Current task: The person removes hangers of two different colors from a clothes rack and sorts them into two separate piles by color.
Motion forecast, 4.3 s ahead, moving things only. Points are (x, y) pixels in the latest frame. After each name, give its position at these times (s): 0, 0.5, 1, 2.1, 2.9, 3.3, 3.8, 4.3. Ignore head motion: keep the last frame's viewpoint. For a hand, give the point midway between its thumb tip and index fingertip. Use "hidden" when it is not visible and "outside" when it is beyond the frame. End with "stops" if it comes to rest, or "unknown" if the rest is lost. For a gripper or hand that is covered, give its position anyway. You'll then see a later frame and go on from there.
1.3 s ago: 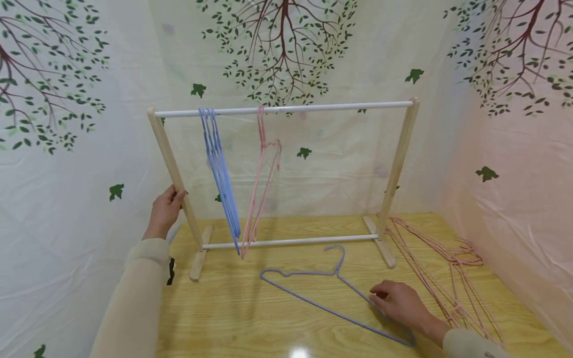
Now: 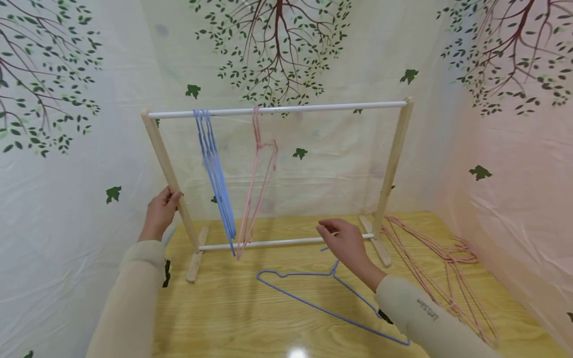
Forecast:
pink wire hanger: (259, 191) (259, 191) (257, 181) (284, 185) (302, 172) (316, 176) (330, 186) (346, 194)
right hand: (318, 226) (284, 193) (253, 179) (287, 179) (325, 179) (340, 186) (355, 206) (371, 215)

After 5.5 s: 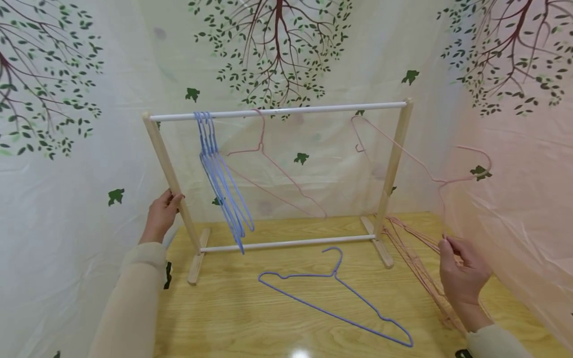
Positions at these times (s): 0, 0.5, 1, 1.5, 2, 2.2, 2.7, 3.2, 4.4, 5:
pink wire hanger: (423, 207) (459, 216) (485, 224) (457, 266) (447, 273) (443, 275) stops
right hand: (446, 237) (482, 248) (506, 254) (477, 264) (462, 269) (463, 269) (460, 265) (429, 244) (304, 184) (286, 180)

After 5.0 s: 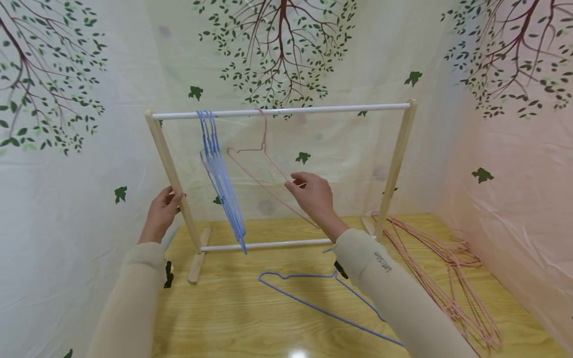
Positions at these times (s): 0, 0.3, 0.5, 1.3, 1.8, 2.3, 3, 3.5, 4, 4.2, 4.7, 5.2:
pink wire hanger: (269, 177) (268, 176) (270, 173) (293, 176) (323, 183) (353, 191) (425, 203) (472, 218) (450, 258) (442, 263) (434, 267) (439, 273)
right hand: (288, 179) (290, 179) (292, 177) (323, 188) (352, 199) (382, 210) (447, 229) (492, 244) (468, 261) (459, 264) stops

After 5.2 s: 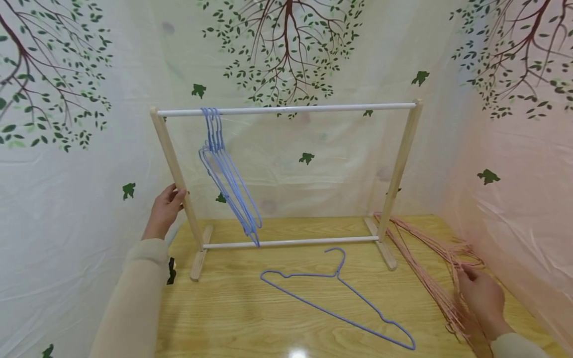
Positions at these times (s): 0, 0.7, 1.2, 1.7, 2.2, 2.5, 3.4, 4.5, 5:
blue wire hanger: (232, 177) (232, 177) (232, 177) (232, 177) (232, 179) (236, 173) (290, 174) (330, 254) (326, 282)
right hand: (461, 267) (389, 234) (311, 208) (249, 187) (243, 187) (253, 180) (323, 194) (364, 269) (365, 299)

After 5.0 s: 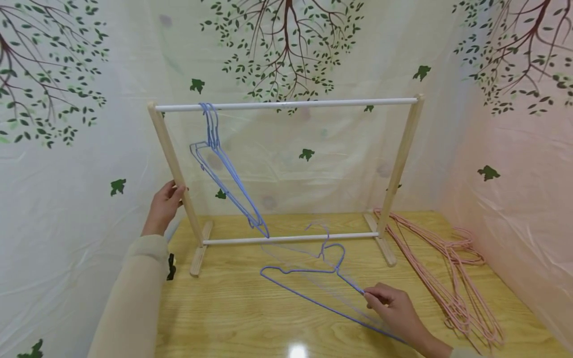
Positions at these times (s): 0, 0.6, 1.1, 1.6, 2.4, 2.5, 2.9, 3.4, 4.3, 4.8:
blue wire hanger: (325, 277) (328, 287) (330, 293) stops
blue wire hanger: (227, 174) (227, 174) (227, 174) (227, 174) (227, 174) (227, 173) (233, 171) (243, 167) (280, 159) (312, 159)
blue wire hanger: (225, 176) (225, 176) (225, 176) (225, 176) (225, 176) (225, 176) (227, 174) (235, 173) (257, 174) (284, 174)
right hand: (364, 294) (371, 295) (366, 275) (318, 225) (249, 192) (248, 193) (250, 189) (268, 183) (305, 183) (340, 182)

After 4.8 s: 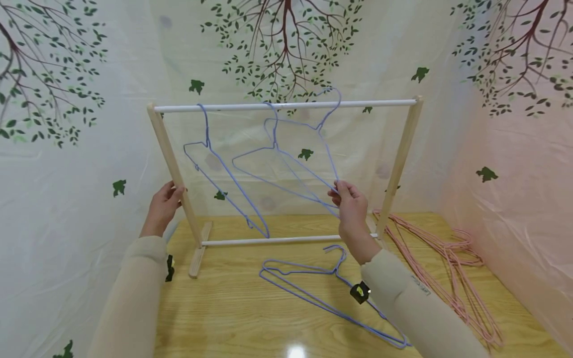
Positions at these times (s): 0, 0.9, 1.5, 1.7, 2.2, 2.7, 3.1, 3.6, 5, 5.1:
blue wire hanger: (310, 159) (323, 166) (342, 160) (348, 160) (369, 169) (385, 221) (395, 227) (380, 245) (375, 279) (367, 283)
blue wire hanger: (282, 174) (298, 171) (306, 172) (312, 172) (321, 173) (320, 175) (322, 175) stops
right hand: (337, 182) (346, 192) (364, 190) (369, 194) (375, 207) (374, 214) (383, 219) (375, 252) (401, 290) (392, 292)

